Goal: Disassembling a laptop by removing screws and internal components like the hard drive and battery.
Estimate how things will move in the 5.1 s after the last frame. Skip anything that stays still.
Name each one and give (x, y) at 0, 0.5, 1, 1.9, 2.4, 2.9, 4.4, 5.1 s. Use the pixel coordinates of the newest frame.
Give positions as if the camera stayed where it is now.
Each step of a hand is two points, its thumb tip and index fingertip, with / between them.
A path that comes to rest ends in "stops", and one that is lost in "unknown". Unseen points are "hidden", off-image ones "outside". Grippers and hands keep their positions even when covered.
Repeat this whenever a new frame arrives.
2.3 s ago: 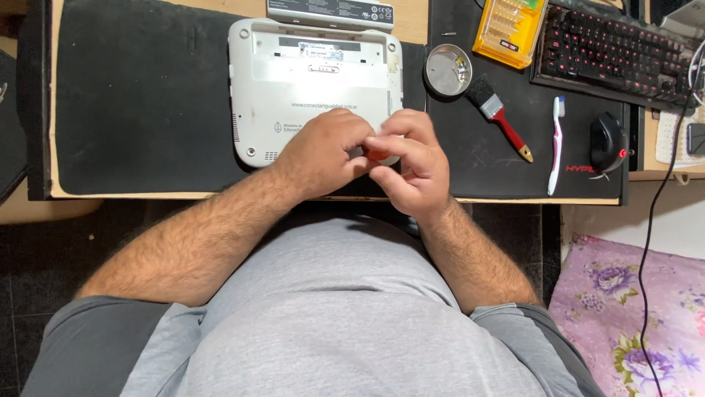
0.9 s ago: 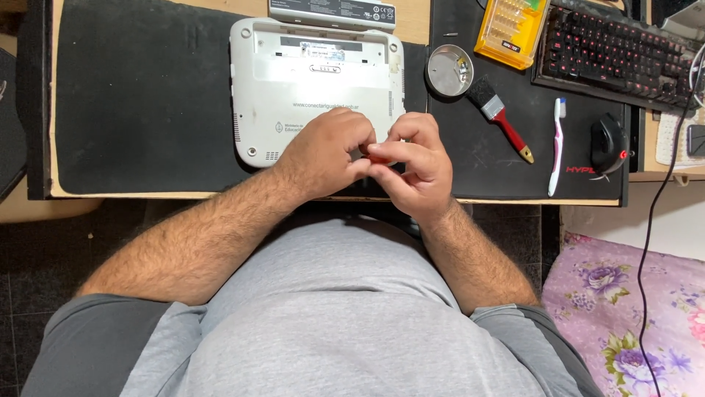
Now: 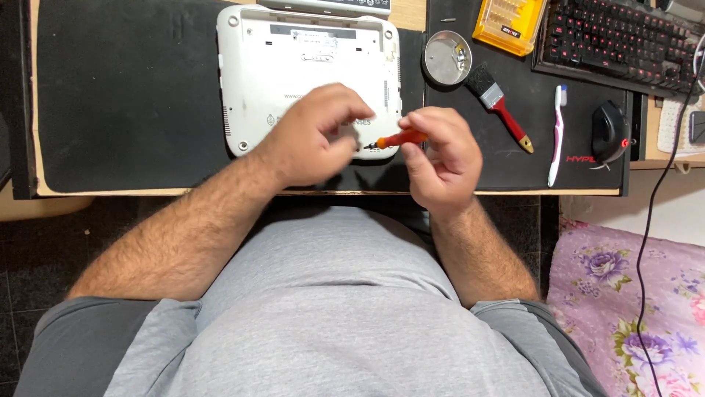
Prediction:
red and orange screwdriver: (399, 139) (383, 143) (382, 144) (372, 145) stops
left hand: (350, 141)/(370, 120) (334, 126)/(360, 116) (341, 128)/(363, 121) (359, 143)/(369, 145) (367, 151)/(365, 150) (371, 152)/(364, 154) (379, 144)/(362, 143) (378, 147)/(373, 140)
right hand: (404, 144)/(410, 115) (388, 145)/(387, 125) (381, 149)/(383, 128) (369, 150)/(357, 129) (368, 154)/(361, 132) (382, 143)/(359, 141) (375, 144)/(363, 128) (373, 146)/(355, 127)

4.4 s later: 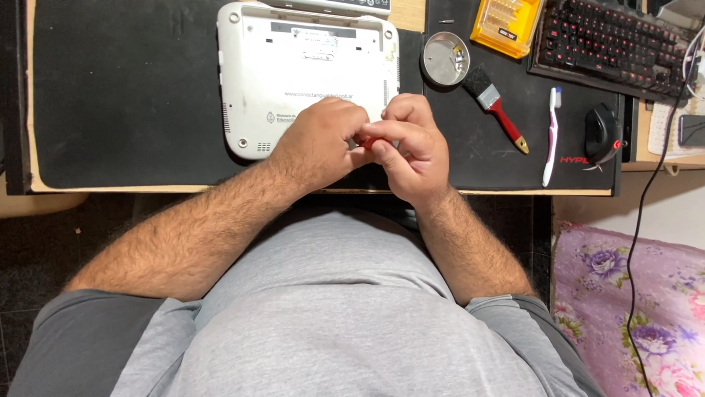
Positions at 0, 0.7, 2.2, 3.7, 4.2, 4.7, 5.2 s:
red and orange screwdriver: (369, 142) (371, 143) (408, 111) hidden (454, 59) (399, 36) (291, 132)
left hand: (380, 144)/(363, 143) (379, 146)/(374, 140) (357, 134)/(380, 119) (376, 108)/(375, 119) (308, 30)/(306, 36) (304, 36)/(300, 40) (306, 38)/(304, 39)
right hand: (377, 143)/(365, 127) (375, 145)/(358, 127) (414, 122)/(433, 103) (379, 103)/(382, 102) (440, 54)/(439, 54) (423, 30)/(418, 11) (297, 141)/(290, 129)

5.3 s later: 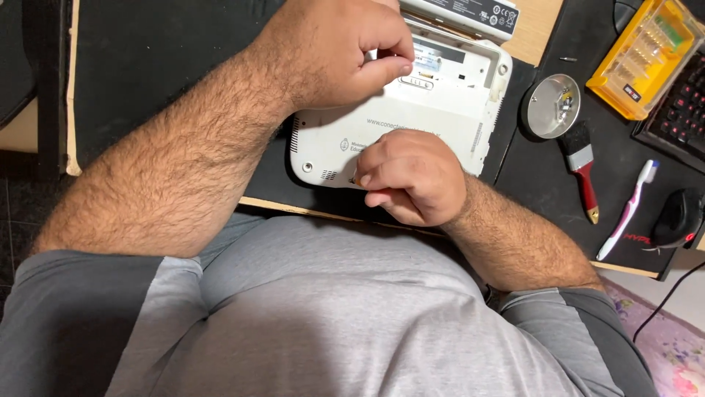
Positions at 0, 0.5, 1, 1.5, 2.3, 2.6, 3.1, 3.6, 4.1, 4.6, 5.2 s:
red and orange screwdriver: (368, 185) (367, 196) (365, 208) (369, 212) (375, 218) hidden hidden hidden hidden hidden hidden
left hand: (408, 64)/(403, 64) (358, 142)/(363, 145) (365, 183)/(357, 176) (380, 194)/(337, 177) (376, 194)/(351, 186) (380, 185)/(343, 174) (380, 196)/(339, 182) (371, 184)/(345, 175) (374, 183)/(340, 175) (368, 187)/(344, 173) (363, 192)/(346, 189)
right hand: (369, 197)/(368, 183) (350, 225)/(346, 201) (363, 208)/(358, 195) (365, 226)/(353, 213) (381, 204)/(350, 216) (371, 222)/(357, 214) (371, 230)/(351, 220) (371, 234)/(351, 221) (367, 240)/(345, 220) (361, 233)/(349, 223) (361, 241)/(349, 227)

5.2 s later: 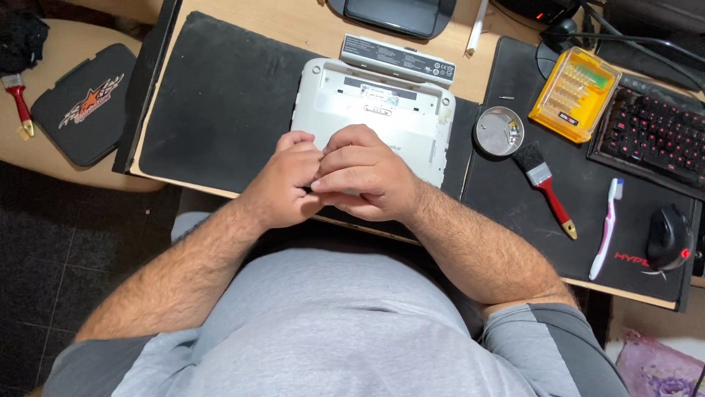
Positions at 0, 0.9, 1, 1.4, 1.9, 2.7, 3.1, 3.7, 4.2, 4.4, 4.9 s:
red and orange screwdriver: hidden (346, 168) (349, 165) (355, 163) (426, 139) (524, 106) (506, 117) (511, 100) (297, 155) (296, 159) (280, 170)
left hand: (338, 192)/(325, 189) (334, 197)/(328, 165) (330, 196)/(328, 168) (335, 181)/(331, 177) (332, 172)/(326, 182) (299, 151)/(294, 160) (300, 151)/(298, 156) (281, 154)/(295, 148) (291, 177)/(291, 149) (290, 171)/(290, 152) (303, 171)/(296, 170)
right hand: (320, 202)/(310, 191) (329, 177)/(317, 163) (330, 173)/(320, 159) (343, 165)/(336, 152) (336, 171)/(335, 170) (495, 109)/(497, 106) (492, 124)/(492, 126) (504, 106)/(503, 82) (287, 159)/(282, 144) (284, 166)/(280, 153) (277, 176)/(266, 160)

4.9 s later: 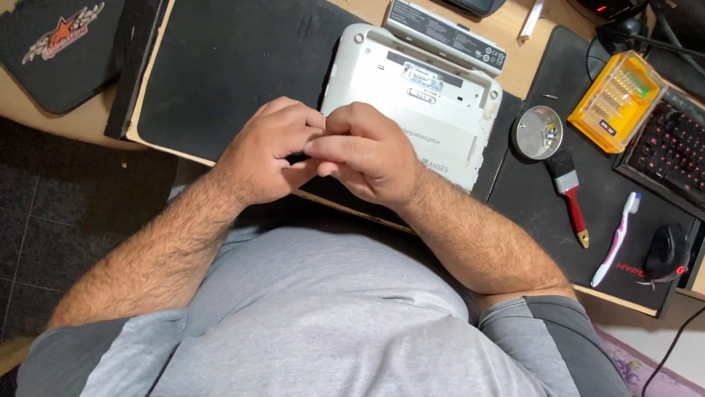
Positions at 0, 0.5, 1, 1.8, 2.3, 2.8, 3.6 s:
left hand: (336, 158)/(329, 156) (342, 159)/(319, 157) (350, 151)/(322, 154) (339, 161)/(319, 163) stops
right hand: (321, 169)/(306, 147) (322, 163)/(315, 149) (329, 164)/(312, 152) (326, 174)/(305, 158) (337, 164)/(307, 159) (336, 161)/(308, 156) (330, 167)/(316, 150)

